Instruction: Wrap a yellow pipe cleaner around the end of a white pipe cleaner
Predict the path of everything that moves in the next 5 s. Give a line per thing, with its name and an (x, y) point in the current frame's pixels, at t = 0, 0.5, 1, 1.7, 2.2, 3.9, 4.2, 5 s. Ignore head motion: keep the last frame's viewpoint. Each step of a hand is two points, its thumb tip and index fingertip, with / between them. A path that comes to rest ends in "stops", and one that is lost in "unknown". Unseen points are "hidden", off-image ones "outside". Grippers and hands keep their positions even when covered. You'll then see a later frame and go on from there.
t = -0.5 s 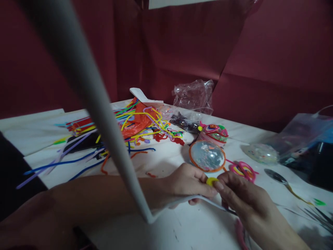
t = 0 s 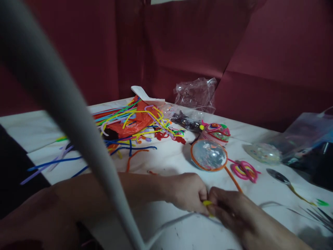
coiled yellow pipe cleaner: (208, 203) (210, 190) (214, 183) (211, 185) (205, 198) (220, 173) (219, 176) (217, 187)
left hand: (207, 216)/(199, 210) (219, 209)/(205, 201) (219, 198)/(211, 197) (212, 204)/(205, 201) (208, 213)/(198, 210) (232, 175)/(213, 181) (228, 176)/(213, 181) (216, 182)/(213, 186)
right hand: (206, 205)/(211, 215) (210, 192)/(214, 207) (213, 180)/(214, 195) (208, 188)/(209, 201) (205, 198)/(207, 212) (223, 175)/(221, 188) (221, 177)/(222, 195) (223, 177)/(225, 193)

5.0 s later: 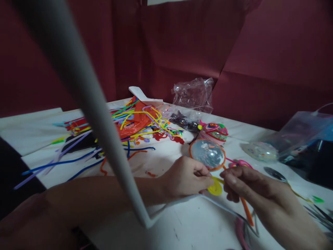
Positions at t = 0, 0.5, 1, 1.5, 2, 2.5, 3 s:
coiled yellow pipe cleaner: (215, 187) (214, 185) (210, 178) (214, 179) (208, 195) (216, 183) (215, 186)
left hand: (214, 182)/(211, 186) (210, 180)/(210, 182) (207, 173)/(207, 177) (226, 179)/(212, 182) (210, 190)/(210, 195) (211, 177)/(215, 184) (211, 177)/(213, 187)
right hand: (221, 177)/(224, 193) (218, 180)/(221, 192) (210, 181)/(212, 192) (215, 182)/(213, 191) (209, 189)/(215, 203) (217, 176)/(210, 196) (219, 185)/(213, 190)

